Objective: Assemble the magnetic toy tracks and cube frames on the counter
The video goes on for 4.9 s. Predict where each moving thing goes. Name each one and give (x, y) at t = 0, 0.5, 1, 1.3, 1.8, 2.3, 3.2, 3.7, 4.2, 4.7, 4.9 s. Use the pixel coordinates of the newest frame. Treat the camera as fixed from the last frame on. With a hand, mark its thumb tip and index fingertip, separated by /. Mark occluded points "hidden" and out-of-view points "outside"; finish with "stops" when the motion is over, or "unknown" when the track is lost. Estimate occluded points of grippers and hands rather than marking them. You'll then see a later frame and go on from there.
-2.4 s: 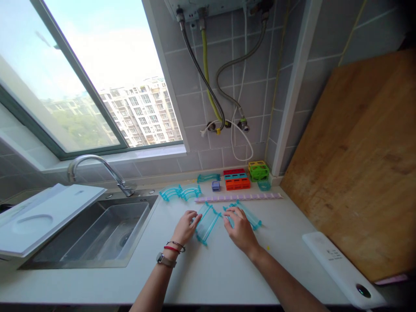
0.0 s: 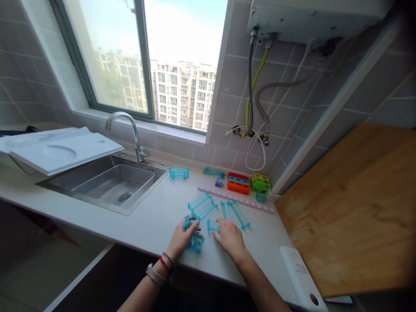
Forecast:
curved teal track: (193, 234) (205, 241) (240, 212) (231, 212) (230, 213) (230, 213) hidden hidden hidden hidden hidden
curved teal track: (194, 241) (198, 250) (208, 209) (208, 206) (205, 207) (205, 207) (205, 207) hidden hidden hidden hidden
curved teal track: (179, 172) (179, 172) (179, 172) (179, 172) (179, 172) (182, 172) (231, 219) (233, 205) (236, 206) (236, 206) hidden
curved teal track: (179, 176) (179, 176) (179, 176) (179, 176) (179, 176) (181, 176) (222, 220) (204, 225) (211, 207) (210, 208) hidden
left hand: (200, 221)/(197, 220) (205, 229)/(205, 227) (207, 217)/(206, 208) (209, 205)/(210, 197) (187, 182)/(187, 177) (183, 176)/(182, 170) (230, 229)/(225, 215) (214, 224)/(206, 215) (218, 204)/(211, 195) (215, 199)/(215, 184) (199, 189)/(198, 186)
right hand: (215, 233)/(216, 223) (200, 250)/(201, 238) (240, 219)/(239, 214) (233, 210)/(231, 207) (239, 226)/(235, 224) (237, 226)/(233, 225) (232, 223)/(232, 212) (237, 205)/(239, 201) (238, 218)/(234, 213) (237, 221)/(232, 218) (241, 204)/(237, 201)

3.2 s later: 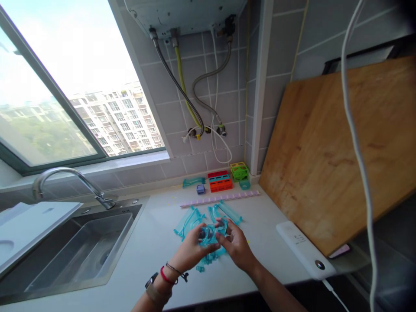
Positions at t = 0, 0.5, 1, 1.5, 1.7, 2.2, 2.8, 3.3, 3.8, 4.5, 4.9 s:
curved teal track: (216, 231) (220, 208) (220, 211) (220, 211) hidden hidden hidden hidden hidden hidden hidden
curved teal track: (208, 237) (193, 251) (197, 224) (197, 226) hidden hidden hidden hidden hidden hidden hidden
wavy teal track: (194, 181) (194, 181) (194, 181) (194, 181) (194, 181) (192, 182) (193, 179) (210, 211) hidden hidden hidden
left hand: (218, 243)/(210, 228) (200, 245)/(194, 237) (200, 219)/(192, 212) (197, 214)/(193, 197) (178, 211)/(177, 208) (175, 216)/(178, 215) stops
right hand: (217, 236)/(216, 221) (224, 207)/(224, 202) (226, 223)/(221, 219) (225, 227)/(220, 226) (222, 208)/(218, 207) (189, 184)/(191, 181) (194, 182)/(196, 182) (208, 216)/(211, 213) (210, 186)/(213, 185) (224, 191)/(217, 179) (218, 179)/(221, 182)

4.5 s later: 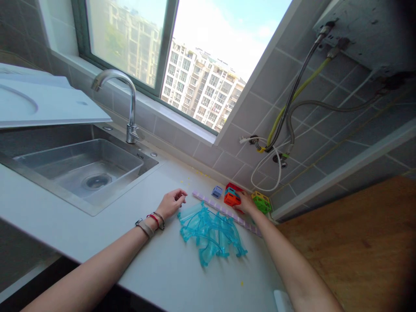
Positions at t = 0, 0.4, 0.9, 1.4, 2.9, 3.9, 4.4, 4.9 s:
orange cube frame: (229, 199) (230, 197) (228, 196) (235, 220) (186, 204) stops
orange cube frame: (234, 201) (236, 200) (234, 203) (242, 224) (235, 271) stops
orange cube frame: (243, 205) (242, 204) (242, 211) (252, 241) stops
purple cube frame: (217, 192) (217, 192) (217, 192) (217, 192) (217, 192) (220, 204) (213, 208) (213, 208)
left hand: (185, 198)/(187, 197) (185, 198)/(187, 197) (200, 205)/(199, 190) (248, 234)/(242, 219) (196, 185)/(193, 192) (176, 188)/(180, 195) stops
right hand: (234, 207)/(235, 192) (241, 195)/(240, 199) (245, 198)/(243, 203) (260, 222)/(244, 225) (251, 265)/(251, 238) (217, 208)/(218, 199) (218, 198)/(220, 190) (230, 199)/(232, 193)

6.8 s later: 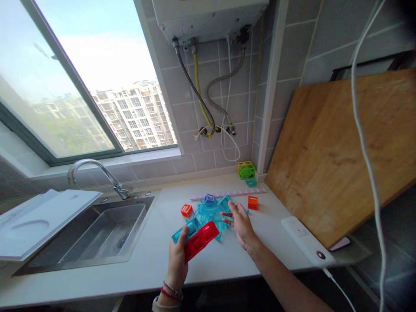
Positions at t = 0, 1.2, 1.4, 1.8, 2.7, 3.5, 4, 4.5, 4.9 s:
blue cube frame: (234, 208) (256, 215) stops
blue cube frame: (191, 227) (190, 226) (198, 225) (167, 229) (191, 245) (185, 233) stops
blue cube frame: (179, 235) (177, 232) (185, 231) (153, 240) hidden (175, 223) stops
red cube frame: (211, 231) (262, 230) (257, 231) (262, 231) stops
red cube frame: (200, 240) (198, 240) (206, 239) (224, 248) (229, 244) stops
red cube frame: (189, 250) (187, 248) (195, 247) (167, 251) hidden hidden (170, 213) stops
green cube frame: (250, 170) (250, 170) (250, 170) (250, 170) (250, 170) (250, 170) (246, 170) (246, 170) (242, 167)
yellow cube frame block: (244, 165) (244, 165) (244, 165) (244, 165) (244, 165) (244, 165) (243, 165) (242, 165) (235, 166)
left hand: (189, 227)/(193, 224) (187, 224)/(185, 224) (194, 225)/(193, 224) (165, 230)/(163, 233) unknown
right hand: (232, 201)/(230, 203) (259, 230)/(262, 221) (246, 230)/(247, 216) (224, 255)/(222, 239) (192, 249)/(191, 247) (199, 227)/(198, 214) (244, 173)/(243, 169) (245, 169)/(245, 168) (241, 166)/(244, 167)

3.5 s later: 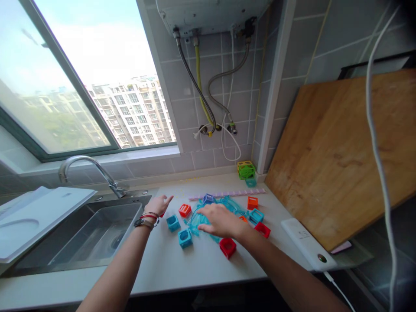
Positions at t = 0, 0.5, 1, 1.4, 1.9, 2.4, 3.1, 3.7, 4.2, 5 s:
green cube frame: (250, 170) (244, 170) (242, 170) (239, 168) (225, 188) (206, 208) (236, 186) (222, 207) (218, 237) (265, 210)
green cube frame: (243, 171) (239, 171) (238, 172) (233, 171) (221, 196) (210, 225) (226, 190) (215, 213) (200, 245) (234, 280)
green cube frame: hidden hidden hidden (240, 175) (226, 204) (230, 203) (236, 201) (226, 219) (225, 246) (223, 300)
green cube frame: hidden hidden hidden (235, 178) (221, 211) (224, 207) (228, 203) (220, 225) (216, 243) (209, 276)
yellow cube frame block: (244, 165) (241, 164) (240, 165) (233, 166) (207, 199) (196, 222) (197, 250) stops
left hand: (174, 197)/(168, 201) (159, 208)/(164, 207) (166, 254)/(169, 254) (187, 242)/(190, 240) (202, 215)/(199, 195) (194, 209)/(194, 201) (203, 256)/(194, 226) (205, 257)/(206, 229) (219, 255)/(208, 235) (224, 276)/(213, 260)
right hand: (198, 229)/(197, 216) (243, 173)/(243, 169) (245, 169)/(245, 168) (242, 166)/(244, 167) (232, 189)/(232, 188) (213, 218)/(214, 201) (238, 186)/(232, 188) (219, 226)/(218, 203) (233, 221)/(216, 223) (264, 216)/(266, 203)

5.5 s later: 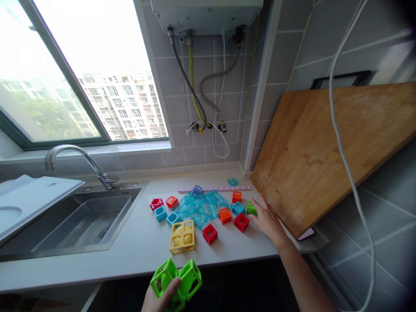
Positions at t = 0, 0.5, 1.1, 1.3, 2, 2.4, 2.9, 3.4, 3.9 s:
red cube frame: (210, 233) (210, 233) (210, 233) (210, 233) (210, 233) (210, 233) (210, 233) (215, 234) (218, 218)
green cube frame: (190, 279) (216, 289) (256, 200) (254, 203) (256, 200) stops
green cube frame: (174, 296) outside outside outside outside (227, 242) (230, 225) stops
green cube frame: (164, 278) (180, 302) (181, 309) (188, 307) outside (148, 253) (148, 235) stops
yellow cube frame block: (183, 237) (183, 237) (183, 237) (183, 237) (183, 237) (183, 237) (183, 236) (182, 245) (178, 254)
left hand: (181, 274)/(178, 269) (202, 306)/(194, 285) (189, 306)/(189, 279) (194, 311)/(197, 280) outside/(203, 280) (161, 248)/(159, 241) (181, 244)/(181, 229) (175, 260)/(176, 256) (164, 252)/(168, 248)
right hand: (253, 214)/(250, 200) (216, 309)/(210, 275) (254, 197)/(258, 193) (251, 207)/(254, 198) outside/(200, 300) (232, 243)/(227, 226) (234, 240)/(233, 238) (206, 268)/(200, 247) (196, 240)/(193, 221)

